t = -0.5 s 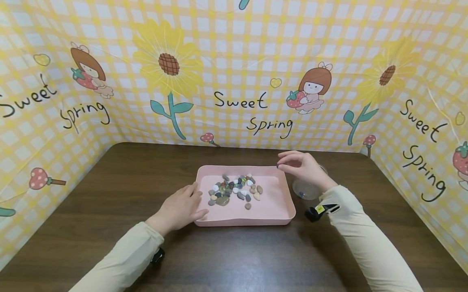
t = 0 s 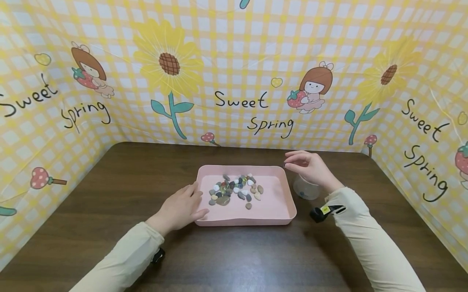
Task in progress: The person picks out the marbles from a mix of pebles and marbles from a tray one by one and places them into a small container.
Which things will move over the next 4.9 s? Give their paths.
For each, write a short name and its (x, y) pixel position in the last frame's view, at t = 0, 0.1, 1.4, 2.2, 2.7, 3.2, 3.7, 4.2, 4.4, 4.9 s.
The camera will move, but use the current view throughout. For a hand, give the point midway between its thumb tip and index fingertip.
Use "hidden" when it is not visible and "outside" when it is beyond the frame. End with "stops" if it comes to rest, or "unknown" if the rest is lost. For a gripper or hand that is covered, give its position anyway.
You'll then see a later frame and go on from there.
dark blue marble: (285, 165) (287, 165) (314, 163) (313, 165) (310, 181) (308, 197) (308, 197) hidden hidden hidden
right hand: (277, 164) (278, 164) (305, 162) (304, 165) (306, 166) (301, 159) (278, 157) (257, 161) (251, 162) (241, 169)

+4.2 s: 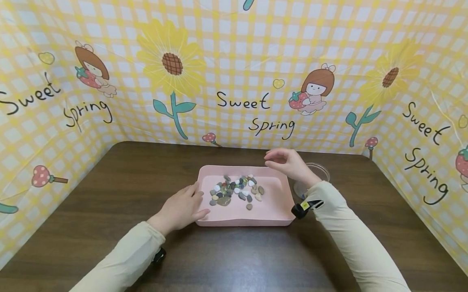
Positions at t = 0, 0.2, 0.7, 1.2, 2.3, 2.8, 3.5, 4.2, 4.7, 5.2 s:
blue marble: hidden hidden hidden hidden (242, 183) (243, 182) (244, 179) (249, 173) (253, 171) (259, 171)
right hand: (258, 161) (252, 163) (242, 169) (236, 179) (234, 186) (234, 184) (237, 177) (241, 173) (246, 171) (252, 170)

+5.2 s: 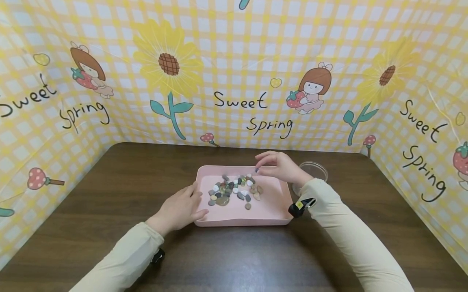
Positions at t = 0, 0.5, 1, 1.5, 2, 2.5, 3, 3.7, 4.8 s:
blue marble: (257, 170) (266, 169) (276, 168) (285, 169) (295, 169) (304, 168) (312, 167) (314, 166) (304, 197)
right hand: (250, 170) (259, 169) (268, 168) (277, 169) (287, 169) (295, 168) (301, 167) (305, 167) (307, 168)

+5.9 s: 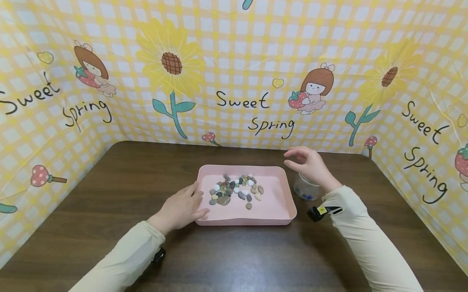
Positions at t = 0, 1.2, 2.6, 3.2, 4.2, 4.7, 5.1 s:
clear yellowish marble: hidden hidden hidden (244, 183) (245, 179) (248, 175) (251, 173)
right hand: (276, 159) (246, 166) (236, 180) (236, 184) (238, 179) (240, 175) (243, 173)

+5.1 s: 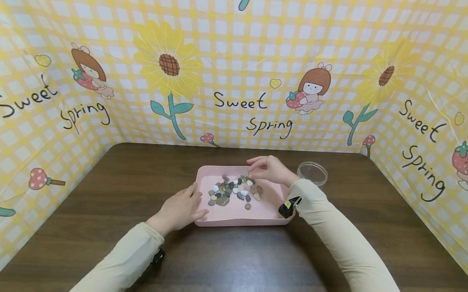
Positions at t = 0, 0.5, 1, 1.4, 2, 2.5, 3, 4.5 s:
clear yellowish marble: (249, 174) (255, 172) (262, 170) (270, 168) (283, 167) (291, 168) (299, 167) (313, 166)
right hand: (241, 174) (248, 171) (254, 170) (262, 168) (274, 167) (281, 167) (289, 167) (303, 166)

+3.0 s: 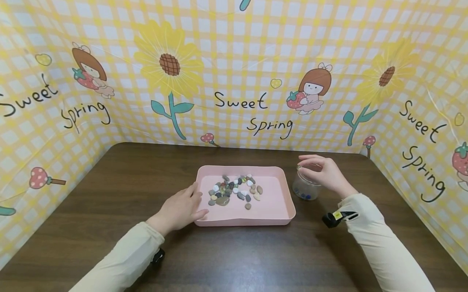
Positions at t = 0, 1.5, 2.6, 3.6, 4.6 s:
clear yellowish marble: (299, 167) (313, 166) hidden hidden hidden
right hand: (290, 167) (303, 166) (307, 167) (278, 158) (245, 168)

